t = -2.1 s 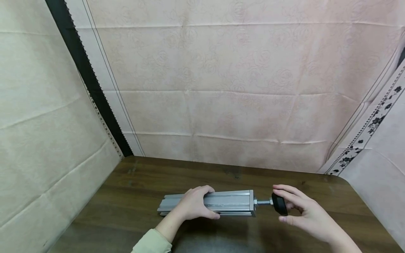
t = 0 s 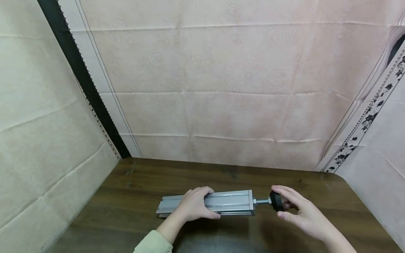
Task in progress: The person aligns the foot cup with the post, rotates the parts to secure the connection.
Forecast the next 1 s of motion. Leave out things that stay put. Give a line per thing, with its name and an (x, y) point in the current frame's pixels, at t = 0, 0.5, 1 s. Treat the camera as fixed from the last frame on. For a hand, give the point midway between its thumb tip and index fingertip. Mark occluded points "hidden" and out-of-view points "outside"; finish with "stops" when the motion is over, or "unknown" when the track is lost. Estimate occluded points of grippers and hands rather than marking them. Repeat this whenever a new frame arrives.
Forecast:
silver aluminum post: (206, 204) (205, 208) (202, 211)
black foot cup with threaded stem: (275, 201) (273, 208) (269, 215)
left hand: (216, 204) (215, 208) (214, 212)
right hand: (273, 201) (272, 206) (269, 214)

